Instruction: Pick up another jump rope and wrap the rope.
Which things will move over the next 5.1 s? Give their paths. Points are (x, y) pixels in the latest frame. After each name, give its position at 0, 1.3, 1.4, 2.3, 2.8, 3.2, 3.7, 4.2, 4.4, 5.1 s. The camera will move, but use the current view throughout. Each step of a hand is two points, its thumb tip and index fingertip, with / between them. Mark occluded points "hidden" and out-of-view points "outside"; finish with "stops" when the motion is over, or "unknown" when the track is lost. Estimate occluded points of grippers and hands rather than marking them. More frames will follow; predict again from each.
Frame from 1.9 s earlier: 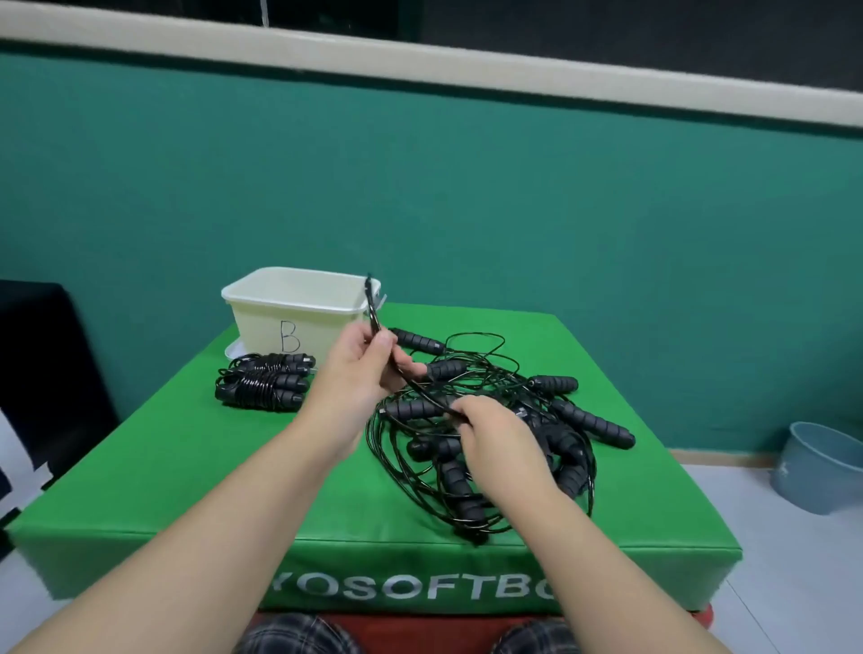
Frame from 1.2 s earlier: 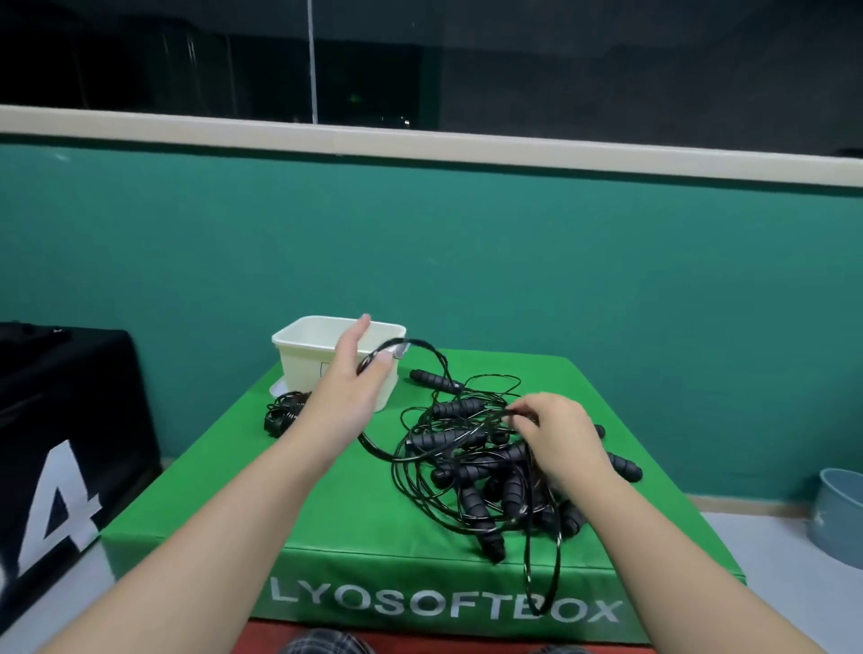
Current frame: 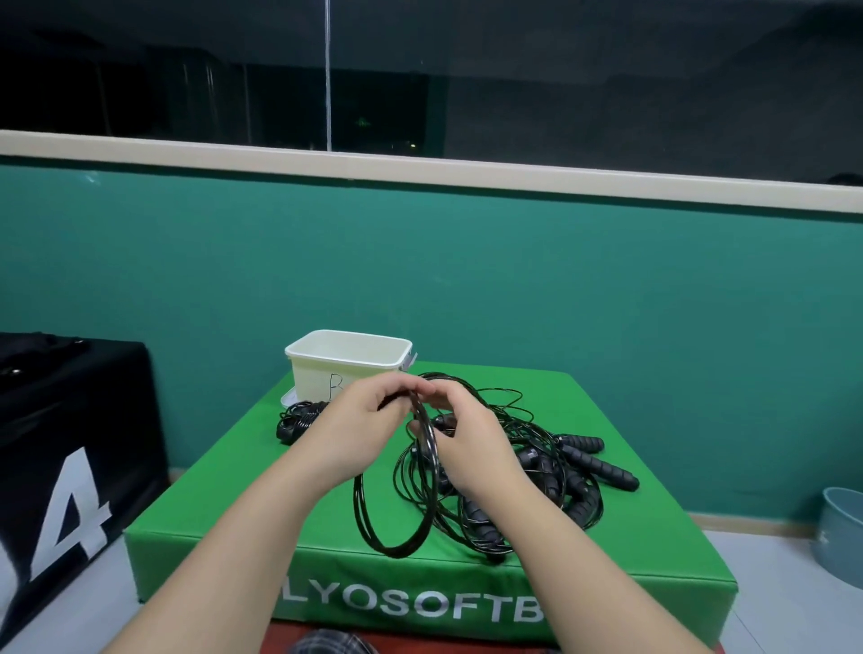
black jump rope with foam handles: (421, 452) (405, 455) (407, 454) (459, 497) (485, 497) (529, 403) (502, 415) (465, 477) (472, 508) (430, 539)
left hand: (398, 401)/(436, 393) (355, 425)/(348, 380) (359, 426)/(353, 382) (458, 487)/(469, 455) (487, 470)/(483, 499) (461, 368)/(465, 393) (412, 346)/(420, 364) (373, 400)/(395, 365) (377, 414)/(405, 379) (444, 482)/(457, 489)
right hand: (411, 420)/(411, 383) (509, 534)/(507, 503) (514, 520)/(514, 501) (487, 471)/(485, 459) (510, 467)/(499, 456) (557, 433)/(556, 445) (508, 406)/(523, 427) (480, 415)/(494, 435) (479, 425)/(483, 439) (429, 434)/(440, 441)

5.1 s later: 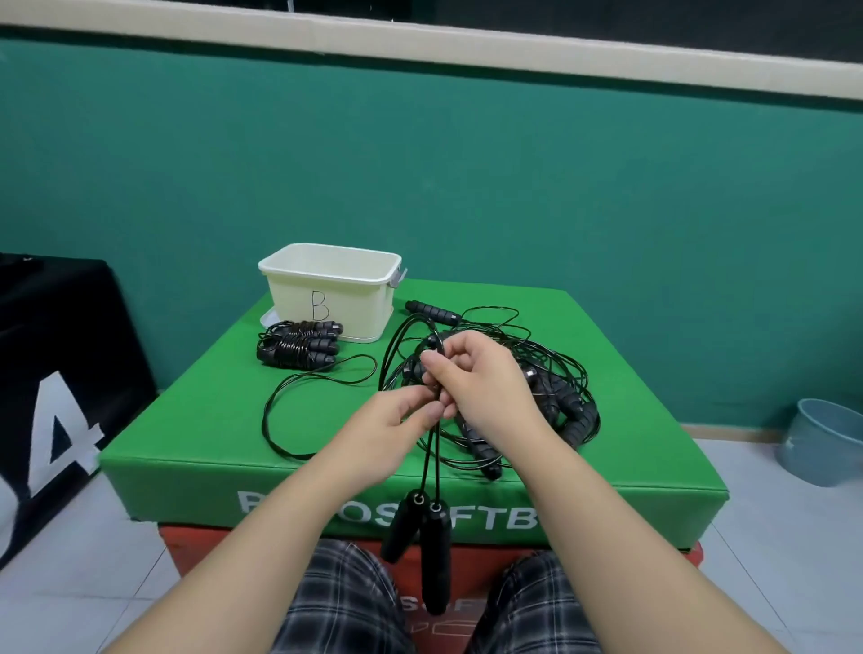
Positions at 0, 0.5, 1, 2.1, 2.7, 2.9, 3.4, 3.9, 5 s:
black jump rope with foam handles: (426, 465) (374, 463) (396, 430) (414, 421) (404, 431) (401, 438) (402, 460) (424, 466) (461, 426)
left hand: (441, 405)/(455, 413) (353, 385)/(370, 415) (313, 331)/(350, 352) (446, 431)/(431, 398) (418, 416)/(406, 397) (390, 416)/(386, 402) (323, 424)/(318, 447) (347, 464)/(327, 498) (425, 503)/(442, 461)
right hand: (423, 353)/(437, 361) (381, 412)/(380, 390) (356, 493)/(427, 390) (409, 466)/(434, 396) (414, 476)/(423, 386) (425, 478)/(439, 401) (451, 486)/(444, 440) (472, 492)/(454, 439) (441, 462)/(455, 468)

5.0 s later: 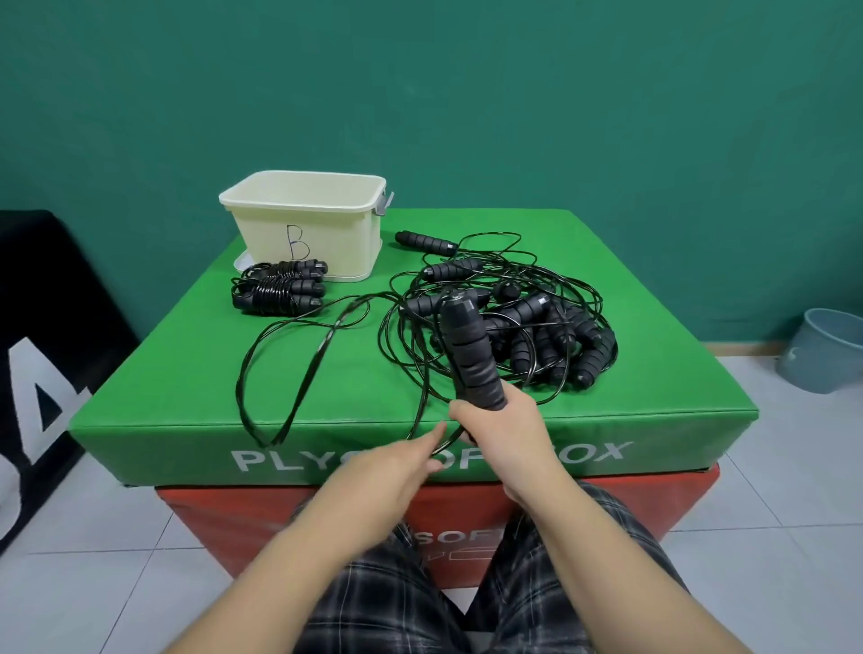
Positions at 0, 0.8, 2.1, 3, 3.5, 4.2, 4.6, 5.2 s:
black jump rope with foam handles: (472, 364) (485, 265) (448, 295) (379, 338) (355, 353) (344, 358) (365, 350) (359, 360)
left hand: (437, 452)/(452, 405) (344, 326)/(326, 352) (488, 357)/(466, 382) (392, 404)/(414, 371) (334, 393)/(368, 416) (350, 400)/(361, 428) (339, 398)/(361, 370) (341, 399)/(363, 433)
right hand: (452, 407)/(469, 412) (472, 320)/(481, 298) (505, 302)/(514, 266) (392, 413)/(422, 369) (368, 367)/(345, 408) (342, 434)/(374, 366) (386, 383)/(378, 394) (387, 370)/(372, 400)

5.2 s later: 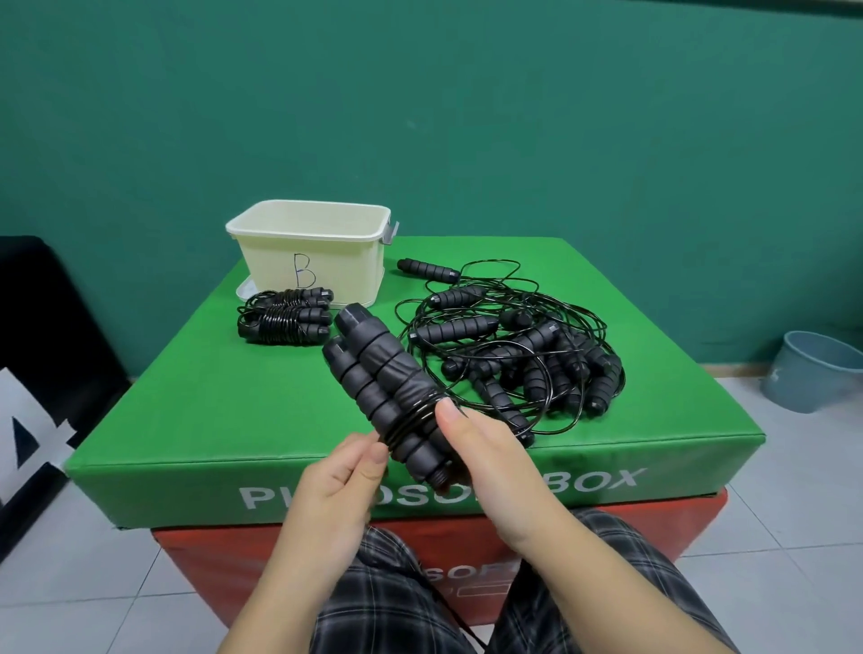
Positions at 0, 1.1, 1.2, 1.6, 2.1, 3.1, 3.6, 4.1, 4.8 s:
black jump rope with foam handles: (398, 395) (407, 383) (397, 387) (393, 404) (388, 408) (394, 398) (402, 392) (377, 418) (378, 407)
left hand: (388, 437)/(401, 470) (389, 434)/(406, 420) (376, 439)/(379, 431) (389, 424)/(397, 475) (386, 445)/(390, 484) (390, 432)/(408, 458) (424, 470)/(412, 496) (372, 455)/(391, 447) (397, 429)/(399, 491)
right hand: (430, 405)/(407, 435) (423, 421)/(435, 360) (416, 425)/(420, 366) (428, 416)/(420, 373) (406, 455)/(410, 369) (416, 425)/(425, 376) (427, 420)/(441, 370) (419, 422)/(403, 412) (384, 481)/(403, 362)

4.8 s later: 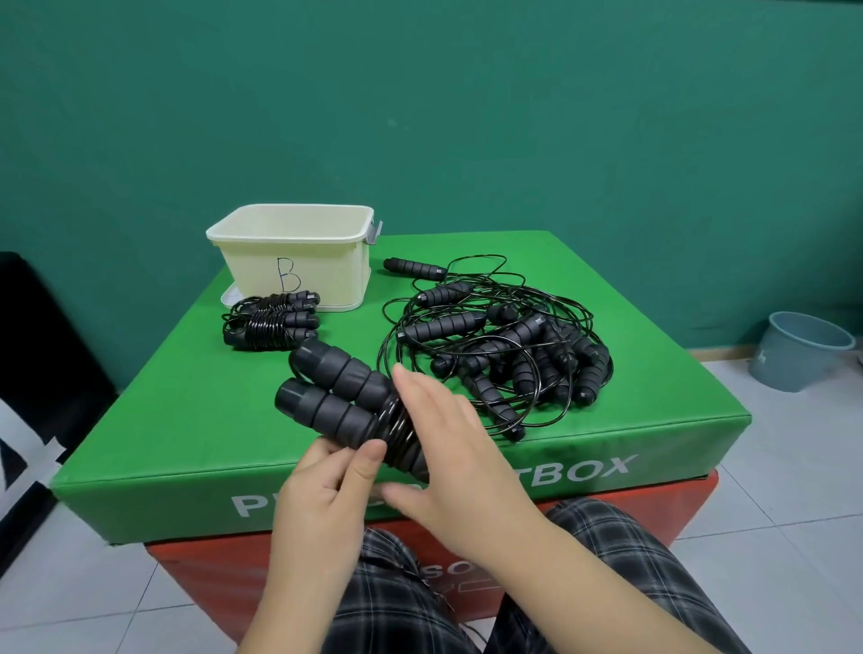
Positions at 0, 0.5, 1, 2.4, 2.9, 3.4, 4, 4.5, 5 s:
black jump rope with foam handles: (361, 409) (386, 394) (359, 424) (388, 399) (385, 400) (399, 390) (379, 414) (396, 421) (394, 409)
left hand: (381, 430)/(387, 492) (378, 450)/(397, 432) (366, 465)/(389, 439) (368, 447)/(404, 438) (364, 443)/(364, 456) (348, 466)/(372, 426) (363, 449)/(377, 431) (356, 446)/(377, 446) (375, 450)/(393, 444)
right hand: (371, 483)/(386, 362) (386, 441)/(419, 354) (384, 455)/(384, 405) (391, 434)/(424, 354) (398, 415)/(400, 374) (433, 392)/(409, 375) (421, 404)/(390, 396) (441, 405)/(412, 395) (388, 445)/(428, 359)

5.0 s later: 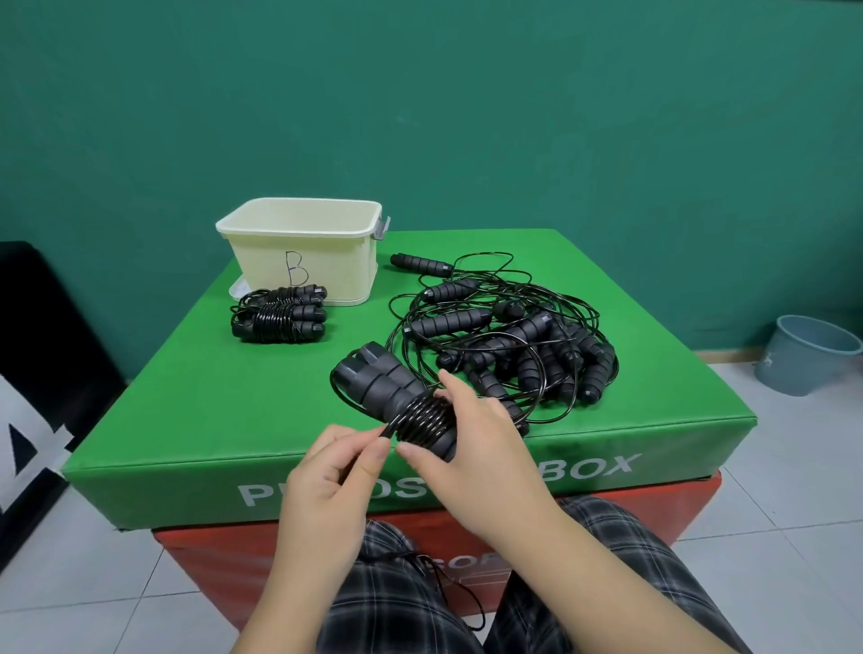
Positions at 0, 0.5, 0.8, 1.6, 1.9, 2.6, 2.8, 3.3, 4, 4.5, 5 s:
black jump rope with foam handles: (402, 402) (385, 411) (379, 416) (394, 403) (409, 383) (375, 416) (374, 412) (395, 403) (378, 427) (369, 425) (395, 405)
left hand: (383, 441)/(401, 436) (357, 443)/(356, 417) (359, 422)/(354, 490) (384, 446)/(397, 482) (383, 449)/(405, 396) (364, 426)/(373, 450) (380, 431)/(392, 437) (383, 439)/(411, 447) (356, 446)/(389, 441) (364, 441)/(372, 482) (369, 446)/(398, 439)
right hand: (396, 437)/(435, 353) (395, 436)/(391, 410) (399, 419)/(388, 395) (388, 455)/(416, 358) (400, 416)/(431, 341) (393, 402)/(396, 374) (401, 418)/(385, 376) (388, 461)/(419, 346) (396, 436)/(385, 382) (393, 421)/(374, 378) (382, 451)/(419, 346)

